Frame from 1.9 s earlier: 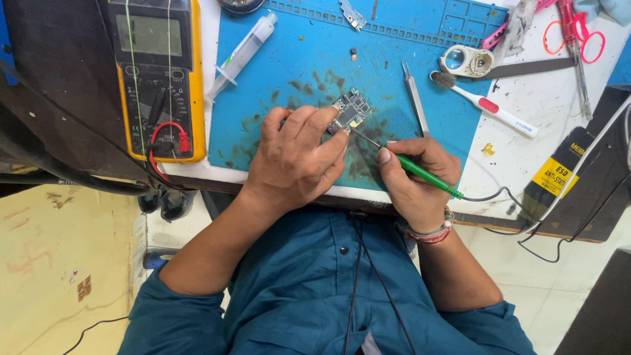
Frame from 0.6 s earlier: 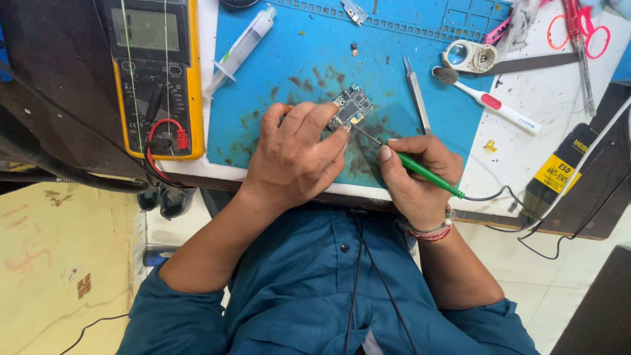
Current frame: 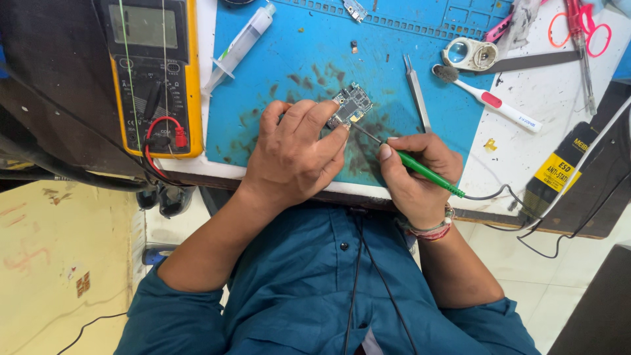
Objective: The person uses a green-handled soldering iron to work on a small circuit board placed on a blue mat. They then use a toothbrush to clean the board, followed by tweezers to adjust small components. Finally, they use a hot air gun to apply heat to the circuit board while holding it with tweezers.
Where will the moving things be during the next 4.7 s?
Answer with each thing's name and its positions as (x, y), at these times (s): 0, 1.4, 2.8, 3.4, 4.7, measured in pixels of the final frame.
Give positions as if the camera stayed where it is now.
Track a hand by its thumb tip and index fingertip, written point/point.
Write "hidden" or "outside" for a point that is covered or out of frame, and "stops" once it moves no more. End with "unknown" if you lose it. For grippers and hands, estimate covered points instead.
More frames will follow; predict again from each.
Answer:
green-handled soldering iron: (410, 163) (406, 165) (418, 152) (426, 139) (418, 147)
small circuit board: (348, 106) (348, 106) (349, 107) (349, 107) (328, 100)
left hand: (340, 147)/(343, 128) (340, 146)/(340, 130) (340, 146)/(341, 130) (340, 146)/(341, 131) (275, 125)/(265, 81)
right hand: (386, 147)/(394, 145) (381, 150)/(391, 148) (394, 138)/(397, 136) (399, 127)/(399, 129) (391, 140)/(397, 137)

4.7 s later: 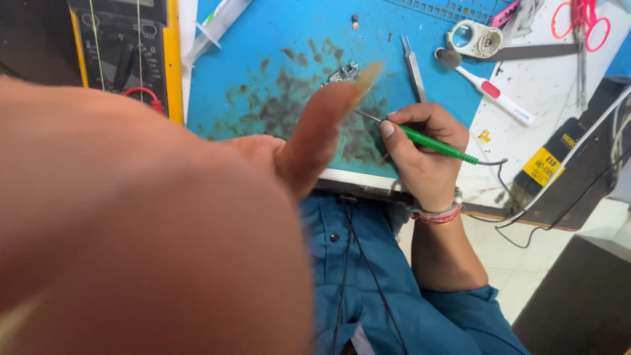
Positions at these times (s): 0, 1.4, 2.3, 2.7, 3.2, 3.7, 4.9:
green-handled soldering iron: (418, 138) (410, 145) (399, 163) stops
left hand: (279, 110)/(273, 59) (334, 133)/(333, 114) (332, 135)/(331, 98) (332, 136)/(331, 105) stops
right hand: (392, 130)/(398, 127) (386, 133)/(394, 129) (377, 148)/(389, 141) (373, 146)/(384, 142) stops

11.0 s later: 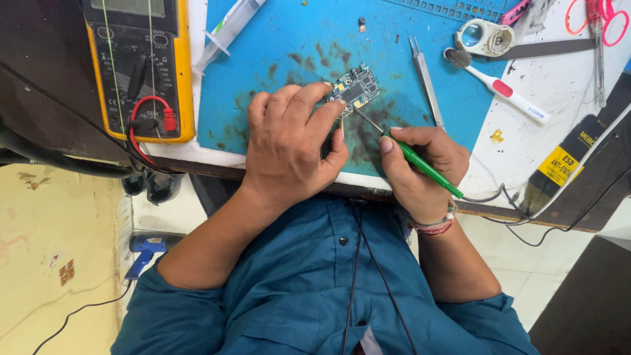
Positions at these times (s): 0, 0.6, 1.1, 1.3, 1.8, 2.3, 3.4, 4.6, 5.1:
left hand: (338, 133)/(340, 103) (339, 133)/(339, 104) (369, 261)/(393, 219) outside outside outside (330, 131)/(329, 113) (333, 130)/(332, 94) (330, 130)/(335, 86)

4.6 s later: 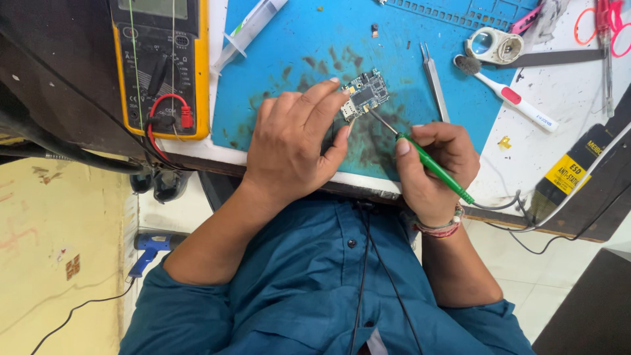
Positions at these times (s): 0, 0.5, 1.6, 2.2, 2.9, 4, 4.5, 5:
right hand: (407, 141)/(416, 137) (397, 141)/(408, 139) (394, 141)/(404, 138) stops

